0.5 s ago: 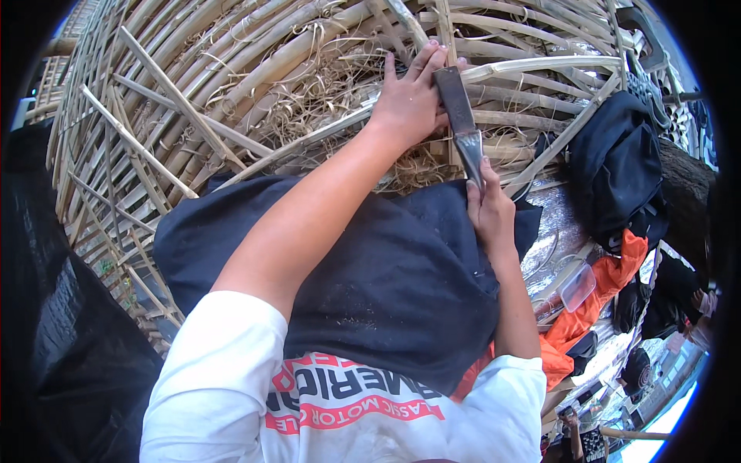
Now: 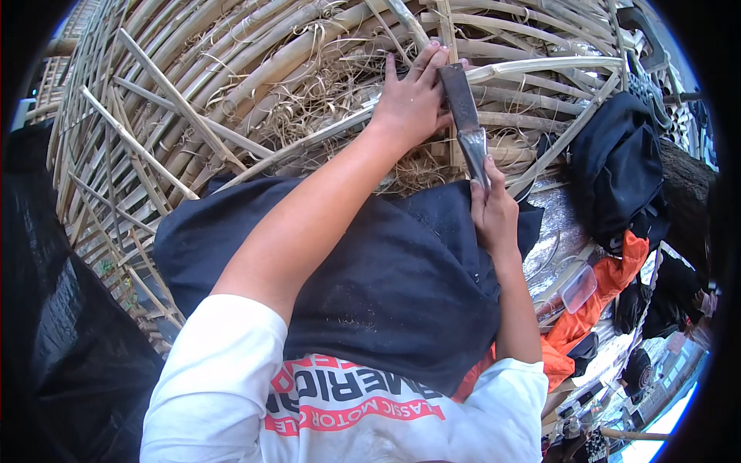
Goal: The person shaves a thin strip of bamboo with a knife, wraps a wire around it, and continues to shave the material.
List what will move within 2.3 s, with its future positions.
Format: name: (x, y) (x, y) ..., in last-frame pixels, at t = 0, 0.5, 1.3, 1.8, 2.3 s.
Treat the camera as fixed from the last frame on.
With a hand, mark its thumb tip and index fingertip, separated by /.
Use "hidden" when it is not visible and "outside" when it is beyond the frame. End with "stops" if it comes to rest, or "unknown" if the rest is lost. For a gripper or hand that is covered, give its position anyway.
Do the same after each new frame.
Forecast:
broad-bladed metal knife: (468, 123) (467, 125) (492, 128) (466, 121) (466, 128)
right hand: (475, 186)/(487, 159) (473, 186)/(489, 160) (484, 191)/(504, 164) (474, 182)/(487, 156) (475, 187)/(491, 159)

